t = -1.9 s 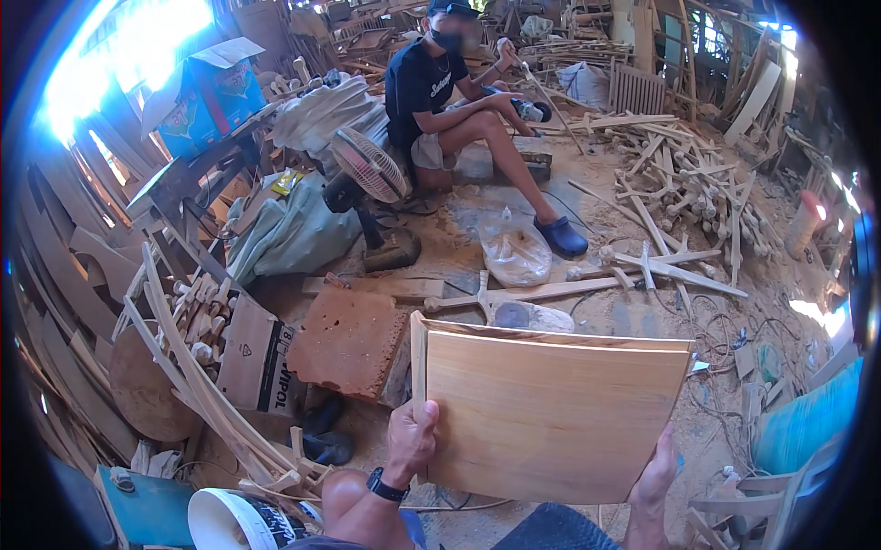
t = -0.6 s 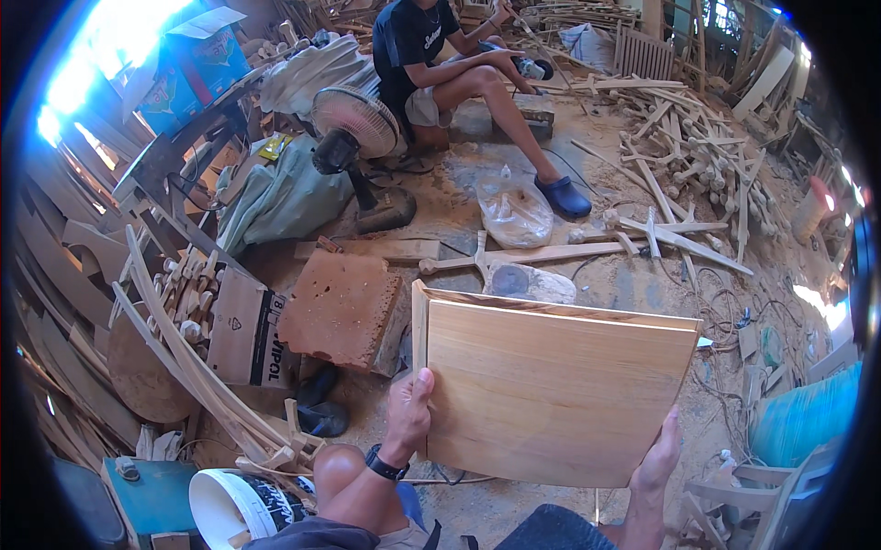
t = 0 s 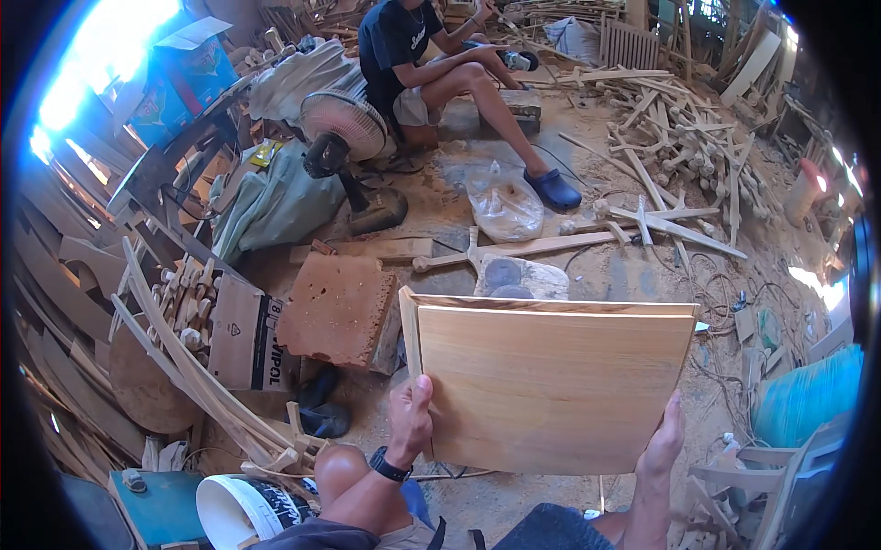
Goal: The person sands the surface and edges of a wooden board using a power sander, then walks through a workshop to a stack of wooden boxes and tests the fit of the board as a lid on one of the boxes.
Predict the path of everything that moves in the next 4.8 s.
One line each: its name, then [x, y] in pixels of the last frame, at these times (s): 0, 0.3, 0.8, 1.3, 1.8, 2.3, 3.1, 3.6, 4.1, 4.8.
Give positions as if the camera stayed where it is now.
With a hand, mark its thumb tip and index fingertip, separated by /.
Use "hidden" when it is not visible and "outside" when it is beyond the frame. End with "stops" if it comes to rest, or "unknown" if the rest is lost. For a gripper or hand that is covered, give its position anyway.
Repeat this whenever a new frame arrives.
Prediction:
flat wooden lid board: [548, 386] [548, 387] [543, 383] [552, 400] [422, 430] [145, 516] hidden hidden hidden hidden
left hand: [423, 374]/[441, 391] [424, 370]/[442, 389] [422, 366]/[435, 389] [452, 402]/[468, 393] [324, 444]/[332, 460] outside/[152, 549] unknown
right hand: [678, 396]/[657, 387] [675, 400]/[649, 390] [672, 395]/[651, 387] [672, 400]/[653, 398] [605, 462]/[587, 475] outside [208, 505]/[226, 509] outside unknown

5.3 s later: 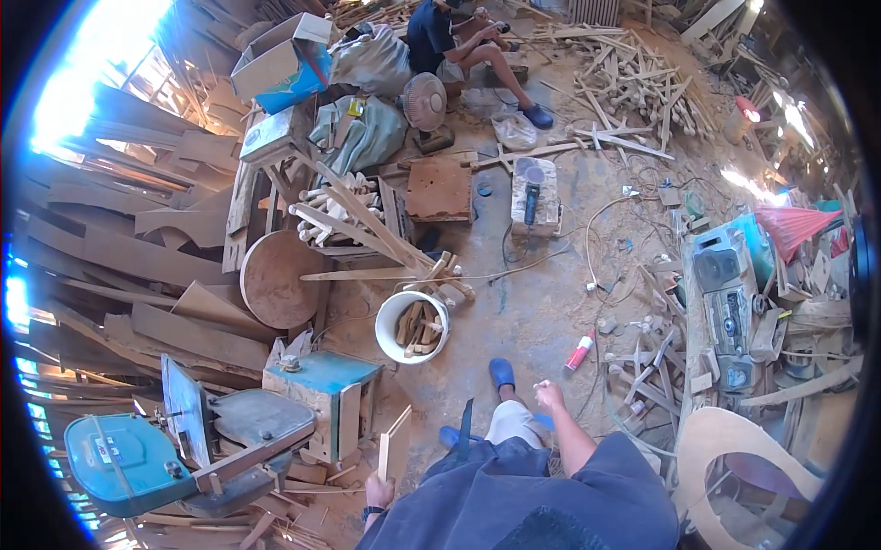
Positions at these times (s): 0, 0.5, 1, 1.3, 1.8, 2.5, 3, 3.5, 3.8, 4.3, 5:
flat wooden lid board: [394, 443] [404, 452] [430, 498] [429, 516] [434, 542] [451, 549] outside outside outside outside outside
left hand: [392, 481]/[388, 479] [407, 480]/[401, 481] [435, 514]/[431, 515] [432, 522]/[428, 523] [440, 542]/[447, 541] [447, 542]/[458, 539] outside outside outside outside outside
right hand: [533, 387]/[535, 389] [532, 385]/[536, 389] [490, 380]/[496, 378] [455, 398]/[460, 395] [409, 447]/[415, 439] [318, 529]/[320, 526] outside outside outside outside outside

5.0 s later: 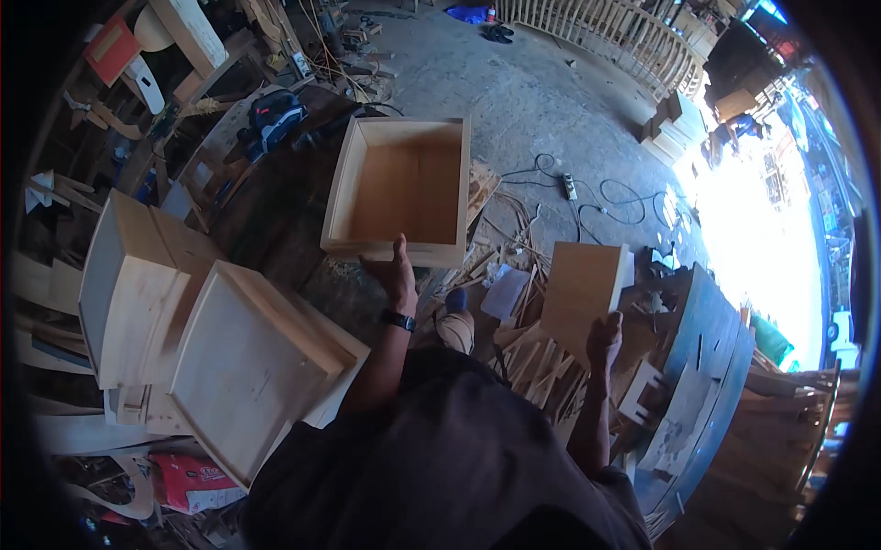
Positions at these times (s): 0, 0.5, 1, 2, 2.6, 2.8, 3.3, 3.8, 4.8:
flat wooden lid board: [584, 300] [580, 112] [490, 100] [480, 91] [471, 100] [446, 123] [392, 171] stops
wooden box with lid grooves: [399, 190] [391, 195] [390, 191] [400, 171] stops
left hand: [405, 238]/[364, 254] [350, 261]/[316, 255] [342, 250]/[315, 246] [450, 158]/[434, 161] [428, 177]/[418, 177] [386, 214]/[355, 222] [360, 241]/[322, 278] [351, 246]/[325, 281] [359, 248]/[322, 274]
right hand: [601, 321]/[608, 323] [649, 136]/[638, 133] [542, 91]/[531, 96] [502, 86]/[488, 92] [492, 101]/[477, 103] [471, 121]/[459, 121] [428, 158]/[417, 146] [436, 159]/[420, 140] [439, 161]/[416, 140]

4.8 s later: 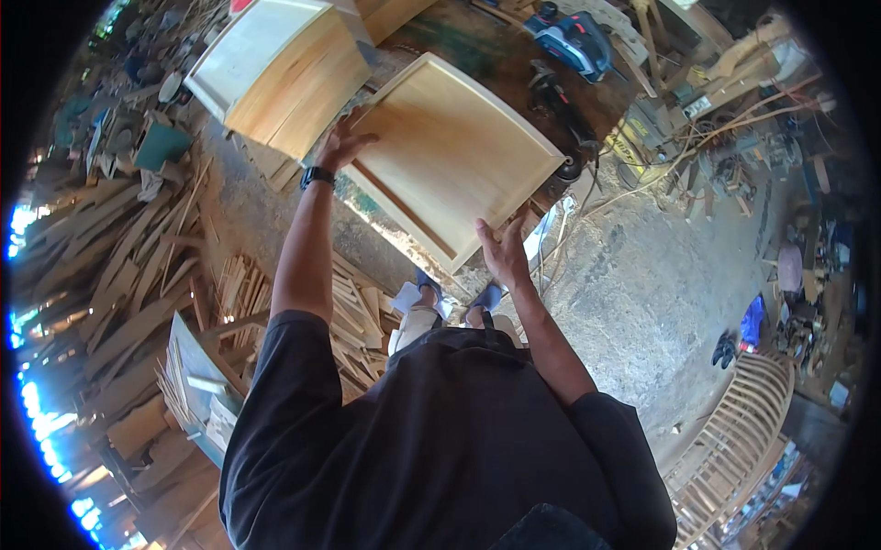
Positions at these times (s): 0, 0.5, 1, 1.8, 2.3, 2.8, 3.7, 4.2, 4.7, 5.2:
flat wooden lid board: [452, 158] [430, 151] [401, 147] hidden hidden hidden hidden hidden hidden hidden
wooden box with lid grooves: [446, 168] [423, 172] [389, 167] hidden hidden hidden hidden hidden hidden hidden
left hand: [385, 134]/[365, 102] [388, 142]/[378, 107] [295, 308]/[298, 304] [225, 278]/[228, 278] [183, 246]/[185, 246] [158, 189]/[160, 189] [155, 78]/[158, 80] [165, 97]/[167, 102] [168, 63]/[170, 65] [156, 72]/[157, 72]
right hand: [481, 223]/[530, 201] [520, 197]/[559, 201] [367, 179]/[371, 167] [206, 130]/[211, 131] [250, 147]/[256, 148] [213, 118]/[216, 120] [208, 69]/[210, 70] [216, 25]/[218, 25] [207, 16]/[209, 16] [200, 17]/[201, 17]

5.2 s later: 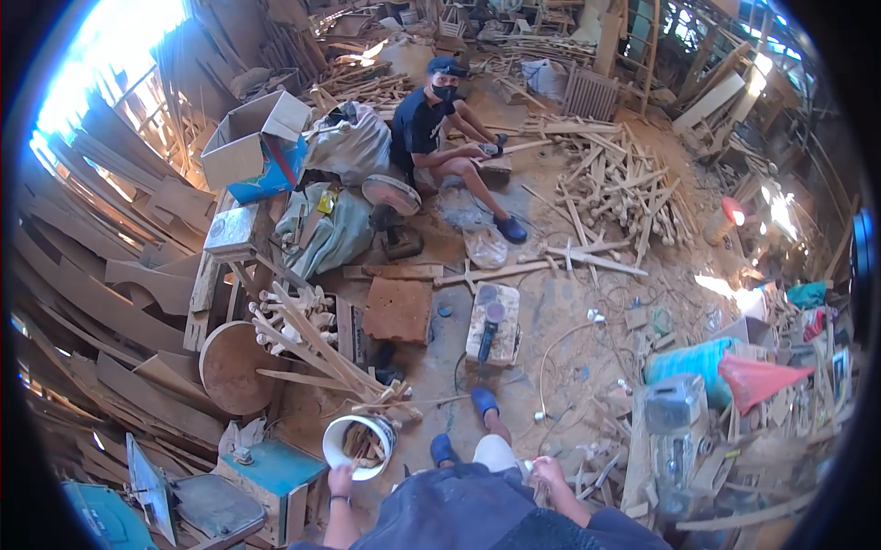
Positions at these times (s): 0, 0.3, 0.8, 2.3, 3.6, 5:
left hand: [351, 468]/[351, 468] [389, 514]/[386, 514] [419, 442]/[416, 440] [444, 548]/[444, 544] outside unknown
right hand: [531, 464]/[531, 465] [548, 397]/[549, 393] [565, 438]/[565, 441] [528, 421]/[534, 421] outside/[309, 549] outside

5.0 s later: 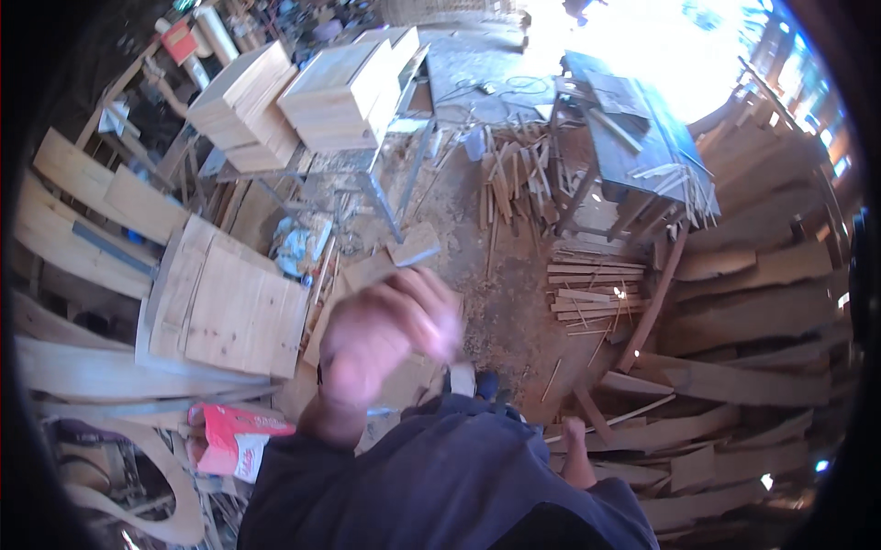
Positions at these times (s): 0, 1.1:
left hand: [355, 347]/[427, 336] outside
right hand: [562, 424]/[562, 426] [540, 214]/[539, 218]

